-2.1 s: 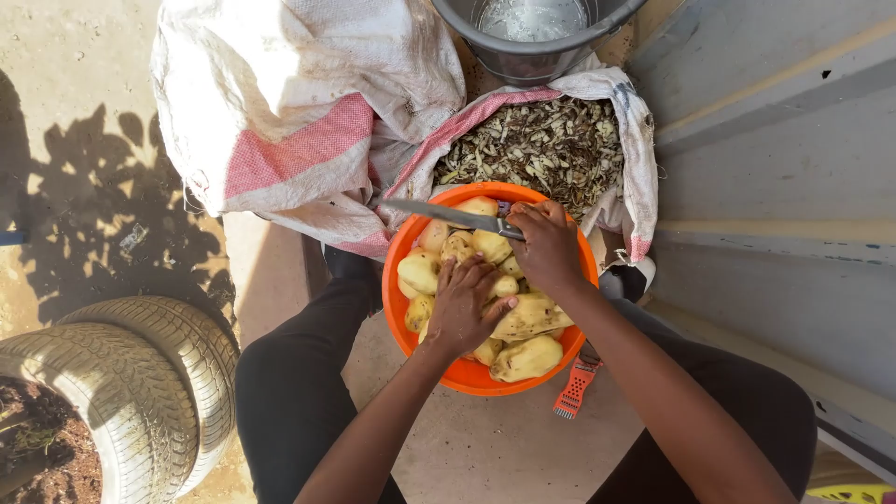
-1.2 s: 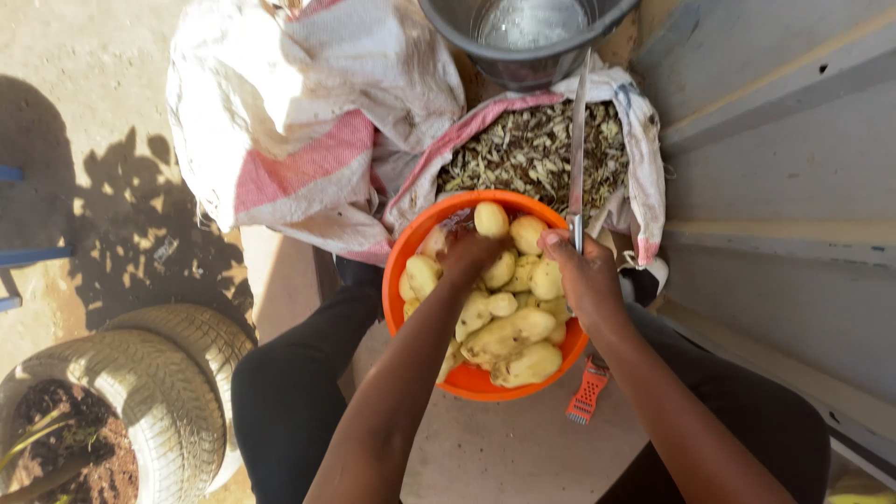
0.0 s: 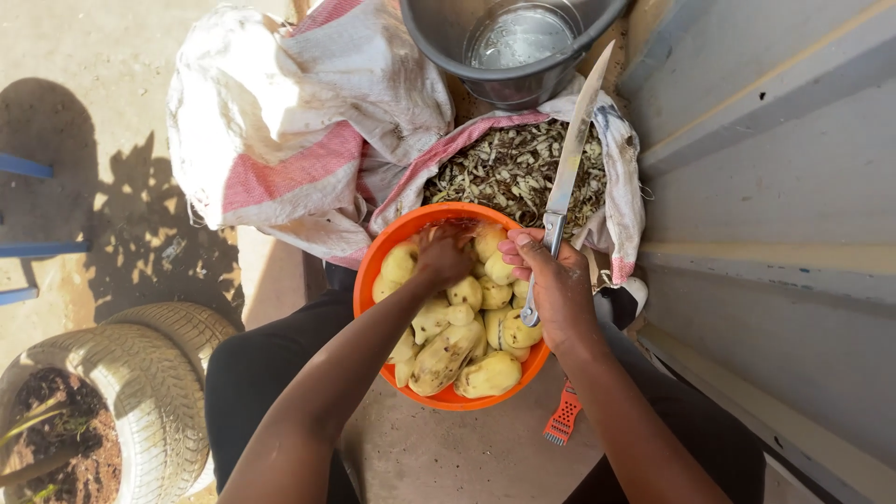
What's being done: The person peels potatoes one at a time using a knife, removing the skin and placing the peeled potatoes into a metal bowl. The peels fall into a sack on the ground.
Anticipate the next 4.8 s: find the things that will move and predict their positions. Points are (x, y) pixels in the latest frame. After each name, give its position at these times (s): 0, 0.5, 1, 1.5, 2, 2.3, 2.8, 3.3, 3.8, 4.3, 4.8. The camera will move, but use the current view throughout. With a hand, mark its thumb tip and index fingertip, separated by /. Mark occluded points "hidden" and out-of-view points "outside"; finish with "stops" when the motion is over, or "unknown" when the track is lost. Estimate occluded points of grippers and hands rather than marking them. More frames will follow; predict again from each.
large kitchen knife: (563, 189) (531, 195) (477, 230) (420, 284) (438, 289) (442, 276) (464, 262) (440, 287) (481, 261) (496, 248) (505, 246)
long peeled potato with a knob: hidden hidden (415, 294) (448, 302) (429, 285) (441, 303) (439, 288) (437, 301) (443, 291) (450, 295) (456, 302)
left hand: (477, 247)/(472, 240) (477, 253)/(458, 236) (389, 261)/(429, 252) (421, 266)/(444, 266) (404, 251)/(436, 253) (418, 259)/(435, 261) (407, 256)/(432, 256) (418, 255)/(418, 263) (414, 255)/(425, 247) (440, 304)/(450, 257) (440, 324)/(451, 277)
right hand: (518, 235)/(512, 232) (499, 248)/(501, 232) (462, 282)/(458, 274) (418, 314)/(450, 327) (437, 323)/(455, 344) (443, 310)/(462, 324) (465, 294)/(476, 318) (438, 326)/(450, 337) (473, 288)/(477, 309) (488, 290)/(494, 302) (491, 293)/(503, 289)

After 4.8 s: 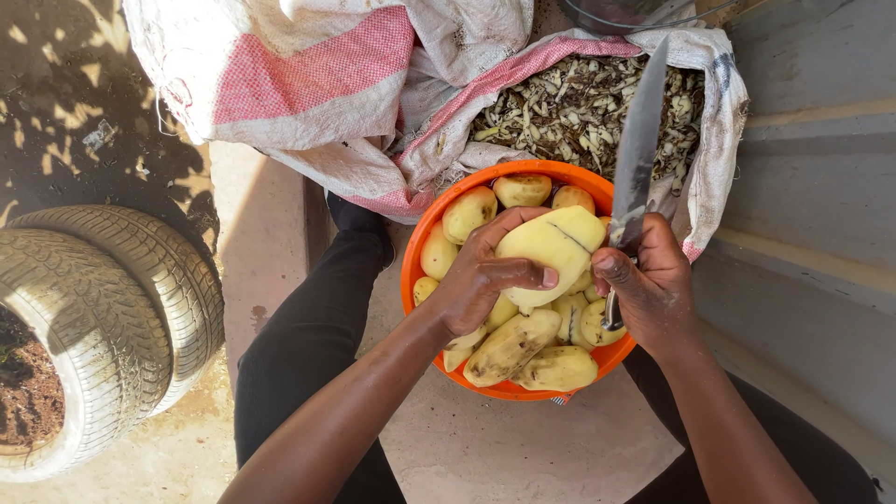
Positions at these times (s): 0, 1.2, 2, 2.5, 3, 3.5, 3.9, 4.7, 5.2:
large kitchen knife: (630, 196) (601, 224) (705, 218) (731, 207) (714, 228) (692, 228) (558, 262) (556, 268) (535, 287)
long peeled potato with a knob: (550, 255) (536, 239) hidden hidden outside outside outside hidden hidden
round peeled potato: hidden hidden hidden hidden hidden (503, 223) (504, 280) (520, 279) (515, 295)
left hand: (555, 288)/(559, 226) (523, 199)/(542, 207) (630, 93)/(622, 88) (512, 217)/(504, 178) (523, 207)/(484, 183) (523, 235)/(521, 205) (479, 221)/(527, 235) (520, 232)/(532, 229) (514, 251)/(533, 263)
right hand: (601, 251)/(610, 248) (594, 263)/(594, 275) (675, 245)/(654, 266) (690, 233)/(673, 256) (683, 245)/(663, 276) (662, 240)/(653, 259) (551, 281)/(544, 298) (546, 292)/(552, 313) (531, 308)/(550, 322)

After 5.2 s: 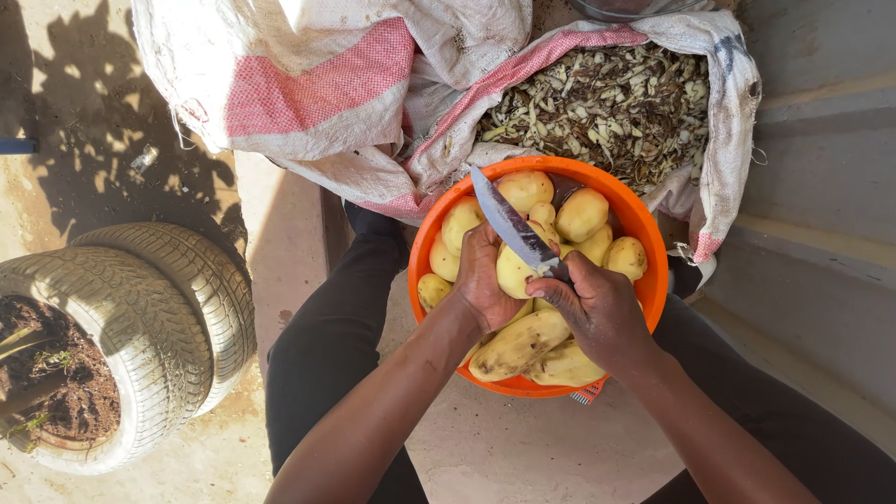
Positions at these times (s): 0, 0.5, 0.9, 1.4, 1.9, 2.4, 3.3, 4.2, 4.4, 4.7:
large kitchen knife: (539, 256) (550, 246) (555, 267) (572, 308) (572, 306) (550, 327) (549, 353) (581, 289) (594, 274) (556, 286)
round peeled potato: (521, 266) (523, 257) (499, 252) (469, 225) (467, 224) (467, 228) (484, 226) (532, 290) (528, 293) (523, 297)
left hand: (518, 222)/(538, 233) (520, 214)/(536, 217) (493, 204)/(512, 219) (453, 177)/(489, 206) (452, 173)/(485, 198) (455, 185)/(457, 192) (485, 216)/(469, 192) (529, 265)/(509, 257) (529, 264)/(516, 258) (528, 261)/(524, 253)
right hand: (535, 276)/(556, 291) (553, 273)/(563, 311) (573, 277)/(591, 319) (584, 327)/(630, 347) (580, 324)/(629, 350) (556, 343)/(599, 380) (553, 342)/(554, 410) (562, 319)/(551, 331) (569, 287)/(566, 297) (551, 311)/(551, 335)

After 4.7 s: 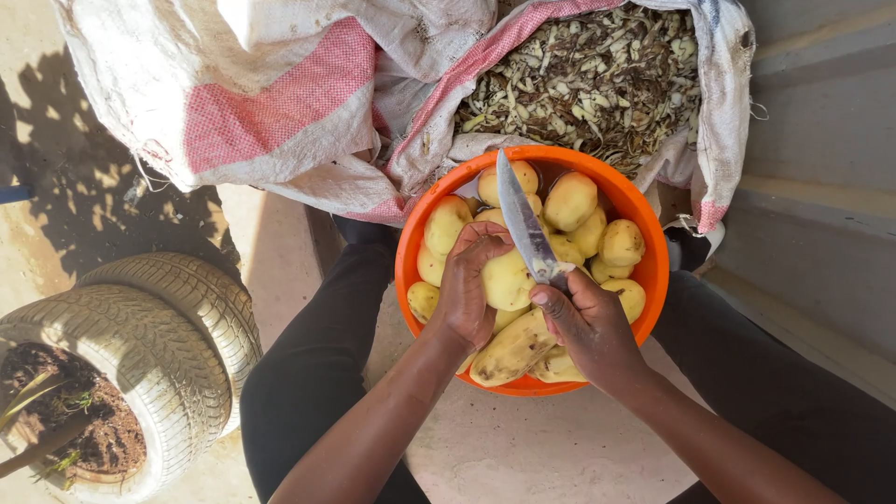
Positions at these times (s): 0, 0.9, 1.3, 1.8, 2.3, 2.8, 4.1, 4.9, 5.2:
large kitchen knife: (542, 263) (548, 262) (545, 253) (554, 250) (568, 243) (547, 256) (598, 220) (668, 205) (672, 207)
round peeled potato: (508, 279) (508, 268) (508, 270) (507, 265) (518, 266) (515, 265) (527, 20) hidden hidden
left hand: (508, 242)/(505, 233) (501, 241)/(499, 225) (502, 241)/(493, 226) (497, 237)/(497, 219) (515, 243)/(515, 215) (515, 244)/(510, 223) (460, 49)/(478, 23) (537, 181)/(499, 176) (517, 155)/(493, 165)
right hand: (539, 290)/(543, 314) (552, 289)/(559, 325) (539, 286)/(547, 310) (553, 282)/(560, 315) (565, 259)/(558, 299) (542, 291)/(543, 313) (581, 243)/(591, 279) (650, 219)/(622, 265) (649, 223)/(623, 264)

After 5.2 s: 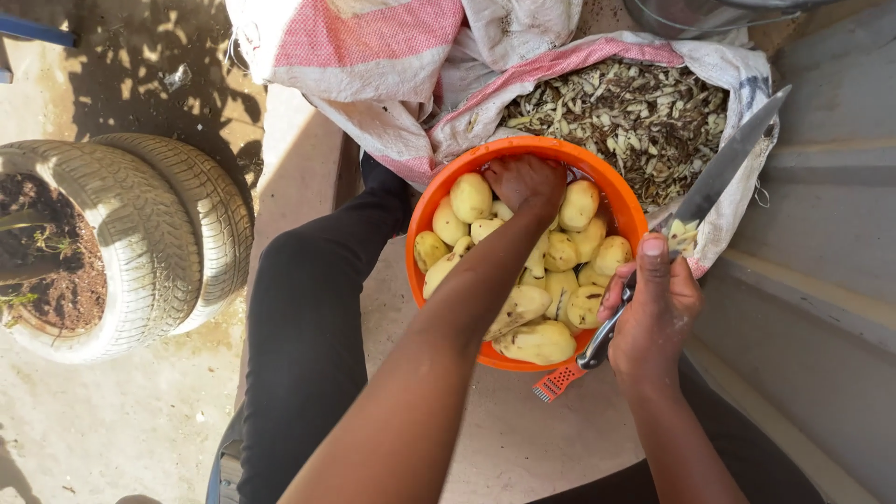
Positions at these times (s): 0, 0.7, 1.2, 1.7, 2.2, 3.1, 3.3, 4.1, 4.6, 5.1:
large kitchen knife: (680, 231) (659, 200) (551, 219) (584, 211) (592, 209) (572, 222) (541, 238) (584, 220) (595, 220) (543, 252)
oval peeled potato: hidden (532, 199) (524, 198) (527, 194) (534, 209) (544, 217) (552, 212) (558, 223) (541, 215) (537, 224)
left hand: (550, 160)/(523, 163) (532, 150)/(546, 171) (524, 146)/(534, 160) (523, 145)/(532, 157) (534, 147)/(551, 179) (544, 161)/(567, 166) (529, 168)/(565, 180) (543, 195)/(588, 198) (498, 144)/(573, 185) (532, 175)/(562, 196)
right hand: (657, 238)/(619, 273) (648, 195)/(615, 233) (537, 240)/(539, 264) (570, 225)/(556, 261) (570, 231)/(563, 252) (550, 249)/(547, 272) (537, 258)/(543, 286) (566, 244)/(569, 284) (582, 244)/(569, 271) (534, 269)/(536, 291)

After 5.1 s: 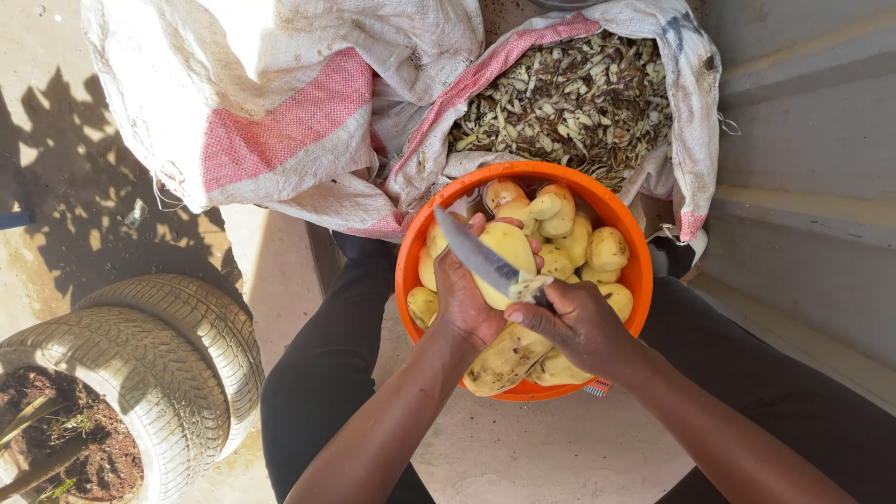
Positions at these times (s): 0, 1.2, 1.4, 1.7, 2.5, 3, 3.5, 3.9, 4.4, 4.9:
large kitchen knife: (521, 284) (614, 226) (621, 219) (632, 212) (666, 179) (666, 164) (551, 253) (549, 362) (541, 414) (545, 403)
large peeled potato with a dark spot: hidden hidden hidden hidden hidden (521, 211) (523, 318) (517, 398) (517, 420) (518, 421)
left hand: (481, 219)/(517, 227) (513, 171)/(488, 168) (513, 218)/(500, 211) (519, 222)/(509, 227) (521, 246)/(514, 230) (524, 256)/(502, 185) (531, 347)/(514, 270) (512, 426)/(529, 344) (504, 451)/(528, 368) (517, 446)/(533, 369)
right hand: (518, 305)/(529, 323) (605, 246)/(588, 280) (610, 230)/(593, 265) (616, 229)/(595, 265) (649, 182)/(620, 216) (651, 165)/(624, 196) (552, 285)/(564, 308) (557, 404)/(572, 423) (550, 449)/(572, 451) (560, 441)/(559, 449)

